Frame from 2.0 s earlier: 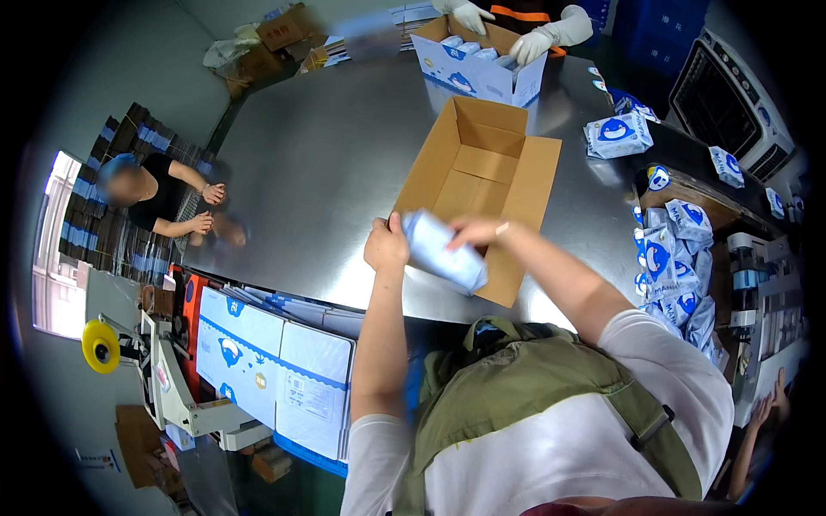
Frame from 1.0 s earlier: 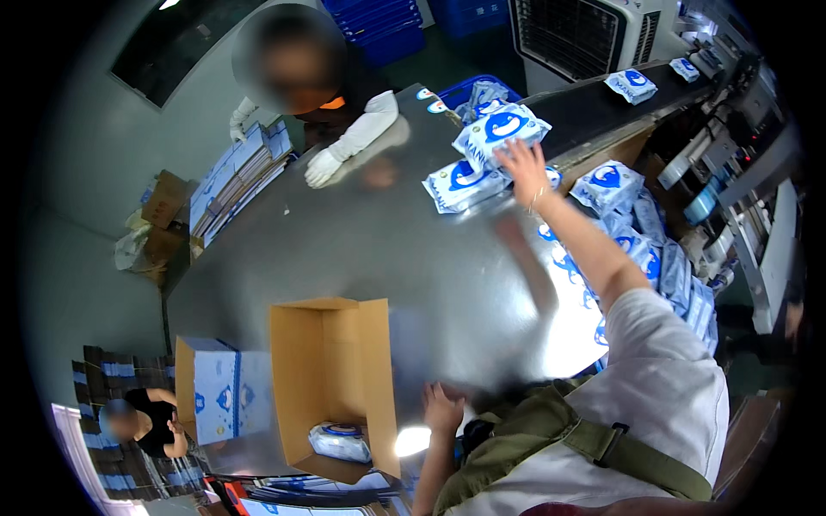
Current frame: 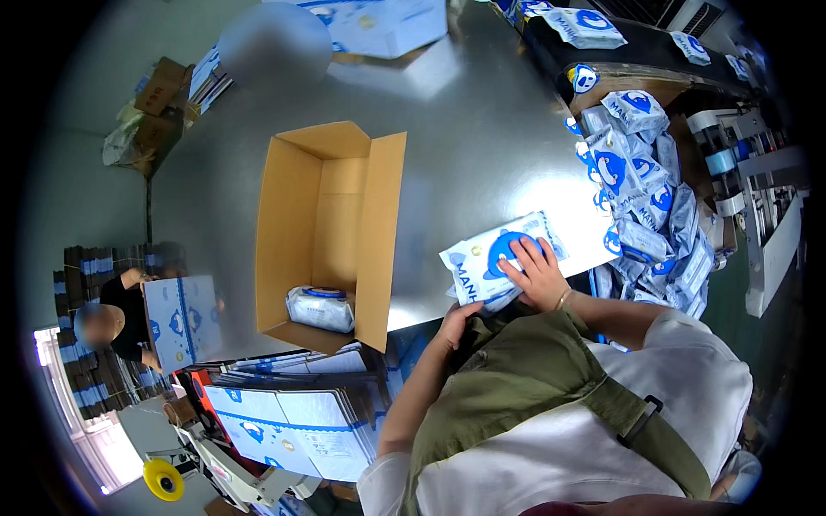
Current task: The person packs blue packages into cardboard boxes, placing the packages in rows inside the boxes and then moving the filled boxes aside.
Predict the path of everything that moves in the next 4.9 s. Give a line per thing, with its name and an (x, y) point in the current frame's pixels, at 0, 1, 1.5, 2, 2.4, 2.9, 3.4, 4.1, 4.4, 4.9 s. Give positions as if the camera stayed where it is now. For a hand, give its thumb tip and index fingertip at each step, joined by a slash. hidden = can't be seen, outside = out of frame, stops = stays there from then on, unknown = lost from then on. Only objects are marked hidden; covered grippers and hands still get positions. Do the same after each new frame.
blue printed cardboard box: (328, 235) (328, 235) (328, 235) (328, 235) (328, 235) (328, 235) (328, 235) (402, 257) (401, 266) (233, 253)
blue wipes package: (493, 295) (499, 228) (481, 230) (474, 254) (471, 262) (457, 273) (279, 293) (345, 279) stops
blue wipes package: (501, 258) (541, 130) (503, 136) (497, 191) (483, 213) (473, 236) (293, 242) (380, 262) stops
blue wipes package: (583, 26) (583, 26) (583, 26) (534, 128) (522, 145) (486, 197) (303, 186) (429, 239) stops
blue wipes package: (690, 48) (690, 48) (525, 14) (521, 119) (519, 113) (504, 159) (328, 120) (475, 221) stops
left hand: (473, 295)/(483, 291) (494, 233)/(462, 192) (496, 222)/(469, 195) (498, 239)/(476, 209) (460, 267)/(422, 250) (463, 269)/(450, 263) (308, 279)/(294, 279) (368, 313)/(352, 308) (367, 306)/(342, 288) (359, 454)/(353, 465)
right hand: (521, 282)/(501, 253) (556, 96)/(551, 63) (539, 38)/(516, 12) (531, 160)/(512, 121) (529, 144)/(519, 105) (525, 159)/(505, 148) (365, 113)/(346, 88) (570, 207)/(570, 218) (524, 209)/(509, 215) (284, 261)/(288, 259)

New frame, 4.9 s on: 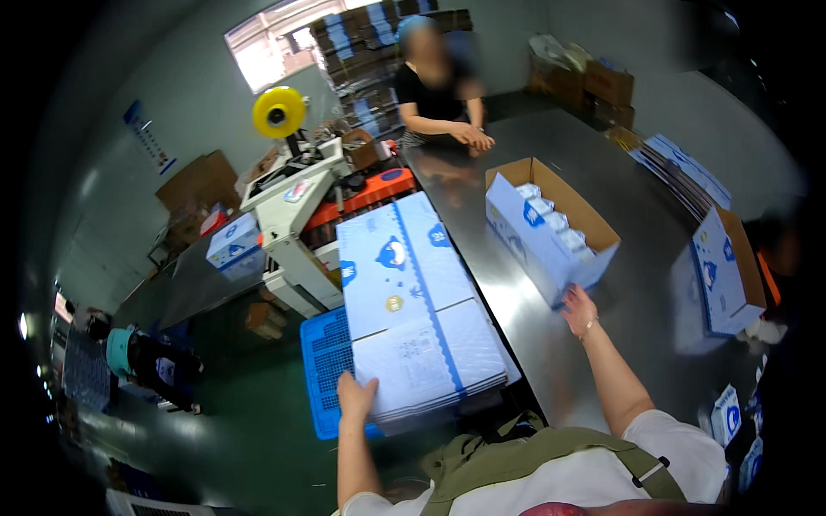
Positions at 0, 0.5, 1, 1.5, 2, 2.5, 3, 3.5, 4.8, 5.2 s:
blue printed cardboard box: (550, 230) (466, 145) (466, 145) (466, 145) (466, 145) (466, 145) (466, 145) hidden hidden hidden
blue printed cardboard box: (413, 307) (431, 274) (613, 361) (619, 386) (636, 382) (666, 376) (655, 406) (624, 352) (630, 366) (603, 318)
blue wipes package: hidden hidden hidden hidden hidden hidden hidden hidden (576, 392) (546, 335)
left hand: (370, 383)/(348, 375) (439, 381)/(406, 355) (558, 338)/(540, 289) (578, 386)/(569, 351) (530, 348)/(522, 341) (642, 409)/(650, 402) (606, 396)/(610, 370) (574, 334)/(564, 327) (578, 339)/(563, 335) (559, 292)/(553, 276)
right hand: (571, 291)/(562, 290) (553, 284)/(535, 286) (636, 389)/(639, 390) (644, 406)/(647, 407) (629, 423)/(651, 390) (647, 431)/(648, 425) (652, 435)/(657, 425) (626, 397)/(618, 402) (567, 395)/(569, 379) (619, 462)/(643, 448)

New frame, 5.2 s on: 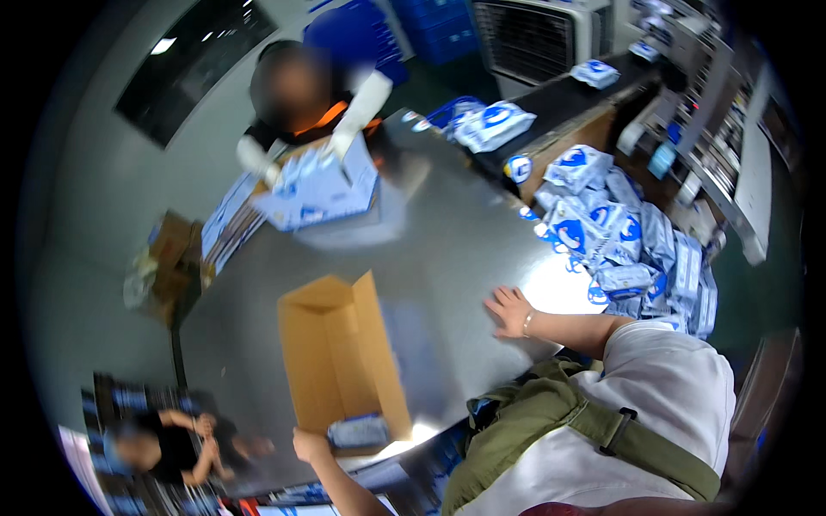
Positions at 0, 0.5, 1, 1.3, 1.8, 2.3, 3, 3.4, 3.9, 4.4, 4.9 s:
blue wipes package: (494, 125) (494, 125) (494, 125) (435, 143) (484, 334) (471, 350) (467, 385) (465, 404) (469, 395) (469, 372) (461, 359)
blue wipes package: (595, 74) (595, 74) (508, 102) (434, 141) (472, 302) (436, 324) (447, 351) (447, 361) (450, 355) (463, 335) (472, 329)
blue wipes package: (643, 50) (643, 50) (643, 50) (643, 50) (643, 50) (643, 50) (643, 50) (643, 50) (442, 143) (479, 243) (478, 290)
blue wipes package: hidden hidden (605, 46) (605, 46) (605, 46) (605, 46) (605, 46) (523, 105) (440, 156) (473, 220) (469, 262)
left hand: (313, 421)/(301, 424) (456, 362)/(412, 343) (461, 370)/(415, 350) (460, 371)/(415, 353) (460, 379)/(439, 371) (465, 374)/(435, 340) (443, 400)/(428, 371) (447, 409)/(435, 386) (445, 407)/(434, 376) (455, 383)/(465, 347) (471, 360)/(464, 366)
right hand: (495, 330)/(481, 303) (524, 196)/(513, 175) (526, 121)/(504, 103) (445, 172)/(426, 165) (511, 334)/(479, 315) (462, 343)/(432, 311) (533, 153)/(529, 130) (540, 113)/(519, 96) (442, 184)/(426, 179) (515, 256)/(482, 221) (484, 273)/(476, 257)

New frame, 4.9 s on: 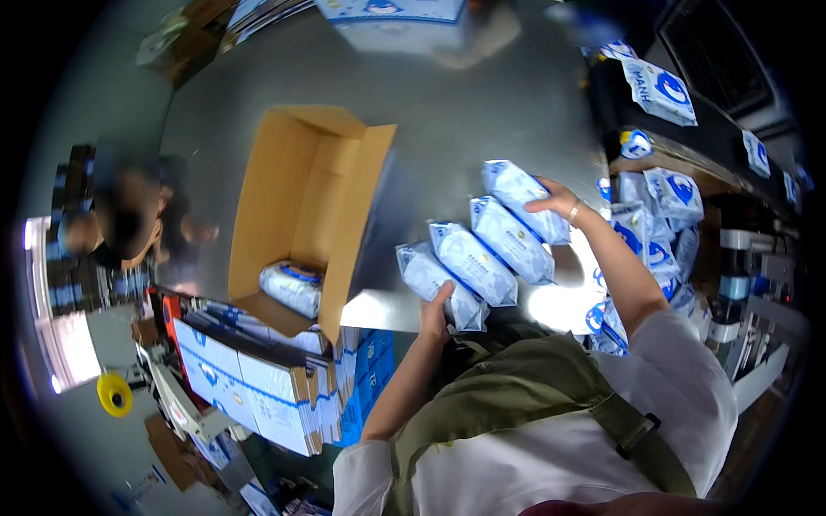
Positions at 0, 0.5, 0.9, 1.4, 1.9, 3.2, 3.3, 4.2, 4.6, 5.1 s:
blue printed cardboard box: (307, 222) (307, 222) (307, 222) (360, 262) (330, 237) hidden hidden (138, 349) stops
blue printed cardboard box: (243, 384) (243, 384) (243, 384) (243, 384) (243, 384) (388, 231) (412, 226) (437, 238) (373, 250) (378, 243)
blue wipes package: (441, 285) (289, 264) (302, 246) (333, 265) (333, 265) hidden hidden hidden hidden hidden
blue wipes package: (474, 263) (349, 215) (307, 214) (366, 257) (366, 257) hidden hidden hidden hidden hidden
blue wipes package: (512, 239) (363, 208) (294, 196) (395, 243) (395, 243) hidden hidden hidden hidden hidden
blue wipes package: (527, 201) (392, 105) (290, 167) (378, 255) (378, 255) hidden hidden hidden hidden hidden
left hand: (449, 286)/(438, 278) (340, 304)/(311, 274) (348, 258)/(321, 259) (339, 308)/(329, 294) (271, 375)/(247, 380) (262, 276)/(226, 228) (291, 257)/(270, 199) (387, 278)/(398, 258) (400, 281)/(400, 238) (293, 277)/(279, 280)
right hand: (525, 210)/(527, 181) (531, 148)/(521, 84) (366, 148)/(351, 125) (554, 203)/(552, 207) (425, 219)/(407, 221) (453, 270)/(462, 259) (452, 272)/(460, 261) (488, 299)/(487, 248) (438, 238)/(461, 208) (420, 282)/(409, 268)

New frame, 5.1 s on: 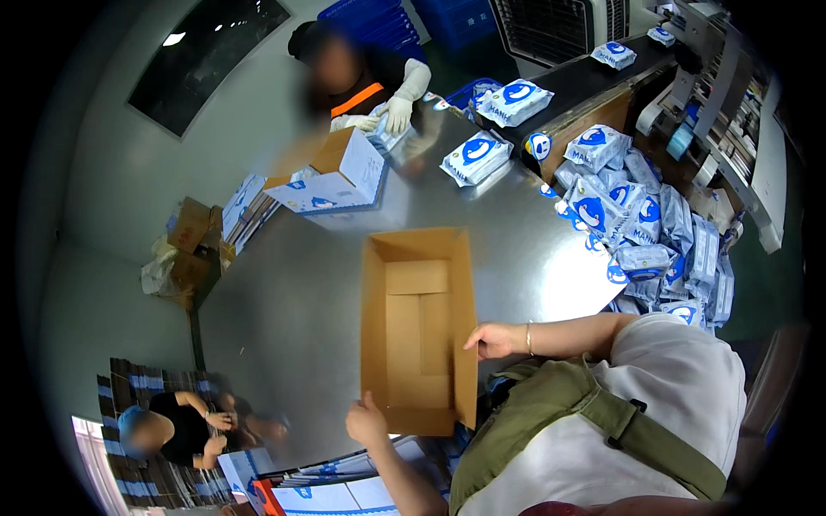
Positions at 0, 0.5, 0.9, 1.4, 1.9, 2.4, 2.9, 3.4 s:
blue printed cardboard box: (417, 329) (386, 332) (386, 339) (389, 342) (399, 351) (389, 342) (403, 434) hidden
blue wipes package: (613, 54) (613, 54) (613, 54) (489, 108) (335, 319) (378, 425) hidden hidden
left hand: (368, 394)/(358, 405) (349, 395)/(345, 408) (347, 401)/(345, 418) (350, 404)/(349, 419) (352, 392)/(355, 408) (353, 390)/(352, 403) (459, 513)/outside (627, 465)/(637, 461)
right hand: (465, 343)/(453, 341) (442, 344)/(459, 345) (492, 233)/(484, 217) (508, 118)/(490, 105) (412, 305)/(389, 295) (439, 385)/(421, 379) (505, 480)/(497, 489) outside

